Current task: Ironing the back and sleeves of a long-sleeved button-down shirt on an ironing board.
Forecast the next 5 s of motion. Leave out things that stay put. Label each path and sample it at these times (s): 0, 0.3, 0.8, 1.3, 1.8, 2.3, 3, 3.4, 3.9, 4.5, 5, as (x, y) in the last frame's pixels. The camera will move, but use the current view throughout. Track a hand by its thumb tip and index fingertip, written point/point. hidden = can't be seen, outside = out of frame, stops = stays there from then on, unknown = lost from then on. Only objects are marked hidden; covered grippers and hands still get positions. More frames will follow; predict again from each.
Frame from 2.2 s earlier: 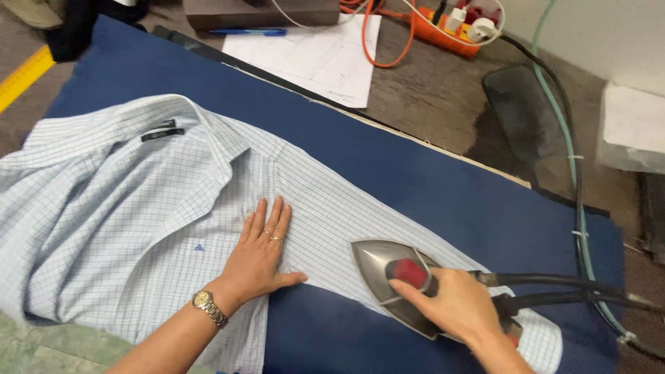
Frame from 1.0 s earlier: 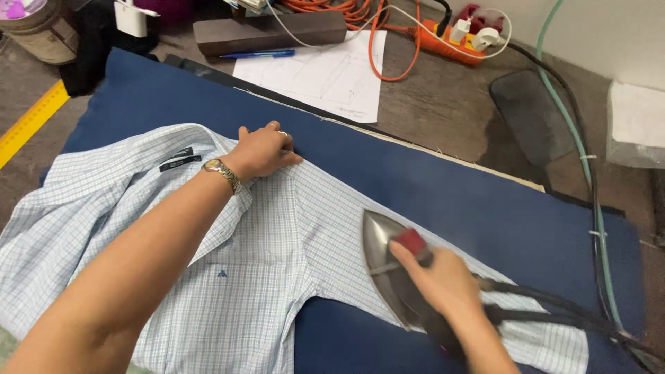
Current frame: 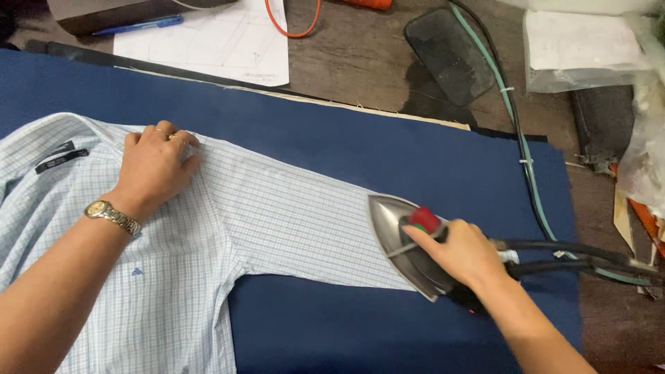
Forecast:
steam iron with red knob: (428, 249) (420, 260) (290, 200) (368, 219) (483, 111) (466, 81) stops
light blue checked shirt: (156, 249) (156, 249) (156, 249) (156, 249) (173, 245) (158, 264) (153, 264) (153, 270) (208, 257) (258, 282) (252, 282)
left hand: (198, 158)/(193, 144) (178, 157)/(180, 145) (160, 163)/(171, 144) (146, 153)/(147, 124) (120, 154)/(74, 127) (88, 185)/(78, 159) (9, 192)/(6, 208) outside unknown
right hand: (405, 228)/(449, 256) (391, 263)/(413, 261) (242, 177)/(285, 203) (333, 198)/(361, 209) (482, 62)/(494, 93) (479, 47)/(499, 43) (481, 244)/(484, 239) (502, 300)/(499, 294) outside (403, 241)/(404, 236) (397, 241)/(401, 244)

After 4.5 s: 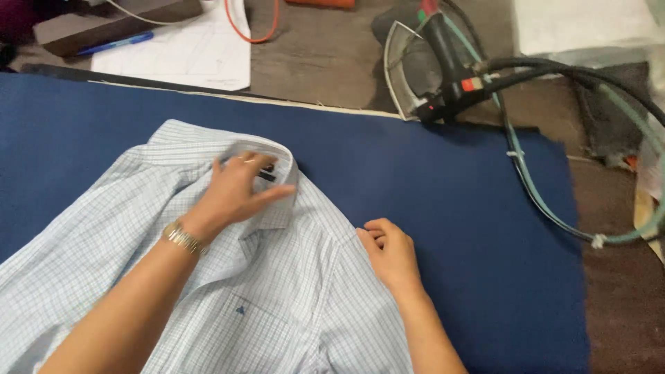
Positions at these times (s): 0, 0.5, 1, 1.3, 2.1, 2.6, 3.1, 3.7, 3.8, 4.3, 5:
steam iron with red knob: (434, 71) (434, 71) (434, 71) (434, 71) (434, 71) (434, 71) (434, 71) (434, 71) (434, 71) (434, 71) (443, 110)
light blue checked shirt: (218, 275) (220, 277) (206, 227) (211, 231) (219, 228) (225, 230) (226, 233) (210, 234) stops
left hand: (286, 188)/(273, 163) (147, 209)/(116, 197) unknown
right hand: (361, 235)/(366, 231) (354, 235)/(360, 239) (359, 253)/(363, 257) (401, 244)/(407, 247) (394, 248)/(400, 256) (398, 249)/(398, 258) (401, 247)/(400, 259) (360, 262)/(375, 224) (362, 263)/(375, 224) (450, 44)/(466, 37) (428, 71)/(454, 107)

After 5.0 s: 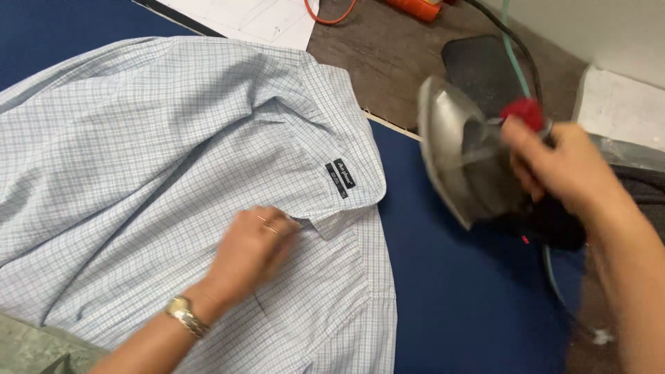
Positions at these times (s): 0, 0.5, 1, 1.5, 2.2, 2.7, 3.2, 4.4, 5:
steam iron with red knob: (499, 166) (431, 260) (444, 278) (510, 159) (516, 148) stops
light blue checked shirt: (203, 208) (203, 208) (203, 208) (203, 208) (214, 211) (31, 178) outside (87, 49) (115, 158)
left hand: (298, 235)/(300, 231) (279, 228)/(269, 224) (284, 228)/(273, 231) (337, 218)/(326, 198) (338, 121)/(318, 109) unknown
right hand: (502, 123)/(512, 169) (400, 282)/(426, 272) (418, 285)/(443, 281) (515, 107)/(531, 138) (343, 359)/(345, 334) outside (424, 312)/(420, 319) (574, 297)/(590, 277) (469, 341)/(467, 318)

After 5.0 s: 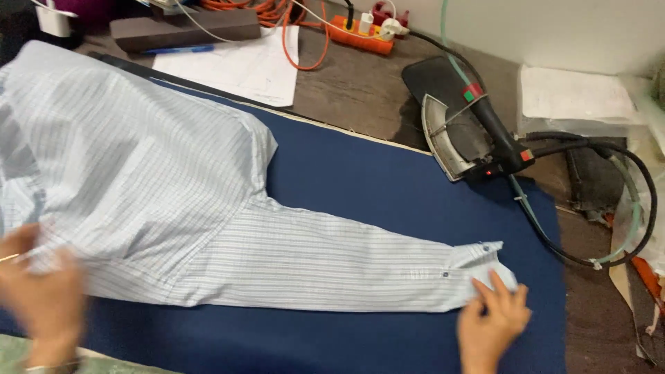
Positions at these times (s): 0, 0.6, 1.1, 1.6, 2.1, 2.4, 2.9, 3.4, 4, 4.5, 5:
steam iron with red knob: (473, 135) (473, 135) (473, 135) (473, 135) (473, 135) (473, 135) (472, 141) (468, 156) (382, 279) (315, 248) (259, 241)
light blue checked shirt: (171, 192) (187, 199) (187, 199) (190, 202) (166, 198) stops
left hand: (73, 255)/(65, 252) (261, 272)/(264, 234) (202, 316)/(232, 278) (318, 275)/(340, 236) (343, 278)/(346, 237) (243, 264)/(238, 217) (229, 277)/(227, 239) (312, 264)/(304, 220) (282, 257)/(277, 219) (178, 278)/(177, 254) (123, 284)/(139, 254)
right hand: (477, 302)/(470, 282) (450, 288)/(456, 268) (415, 299)/(423, 274) (466, 267)/(468, 258) (370, 272)/(384, 241) (398, 266)/(413, 236) (489, 120)/(494, 125) (461, 126)/(480, 154) (359, 274)/(380, 288) (277, 238)/(314, 255) (215, 267)/(264, 253)

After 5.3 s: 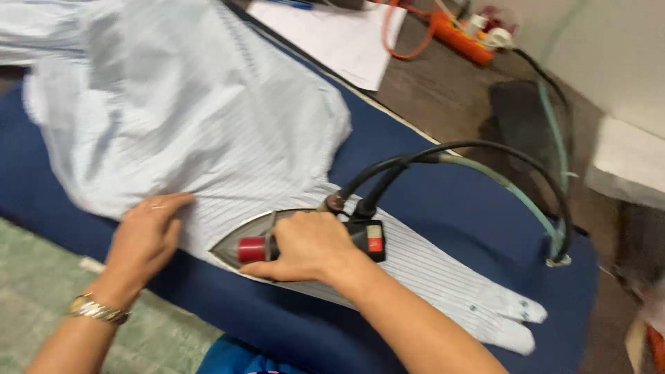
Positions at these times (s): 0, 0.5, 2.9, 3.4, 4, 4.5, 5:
steam iron with red knob: (291, 247) (440, 278) (538, 173) stops
light blue checked shirt: (213, 135) (213, 135) (186, 153) (113, 359) (231, 187) (244, 211) (245, 203)
right hand: (246, 270)/(293, 255) (408, 281)/(433, 289) (477, 314)/(484, 307) (418, 304)/(414, 299) (563, 331)/(561, 331) (528, 326)/(519, 325) (528, 324)/(519, 329)

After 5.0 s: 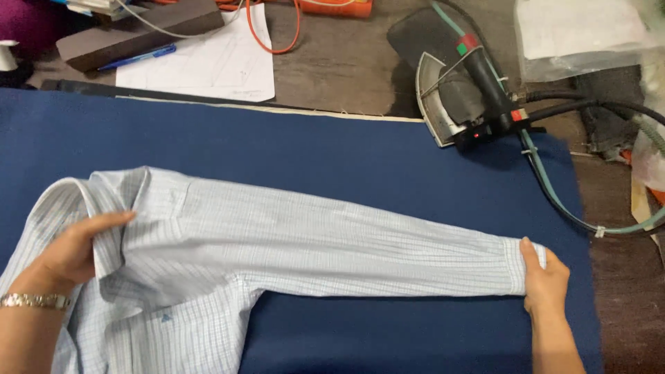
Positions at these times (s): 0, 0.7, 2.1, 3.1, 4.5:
steam iron with red knob: (470, 96) (470, 96) (470, 96) (470, 96) (401, 262)
light blue checked shirt: (197, 265) (202, 266) (186, 277) stops
left hand: (133, 217)/(150, 224) (160, 237)/(170, 230) (164, 249)/(126, 222) (258, 232)/(234, 193) (136, 220)/(101, 202)
right hand: (523, 242)/(519, 249) (411, 296)/(415, 291) (340, 259)/(341, 260) (418, 225)/(431, 204) (368, 251)/(396, 263)

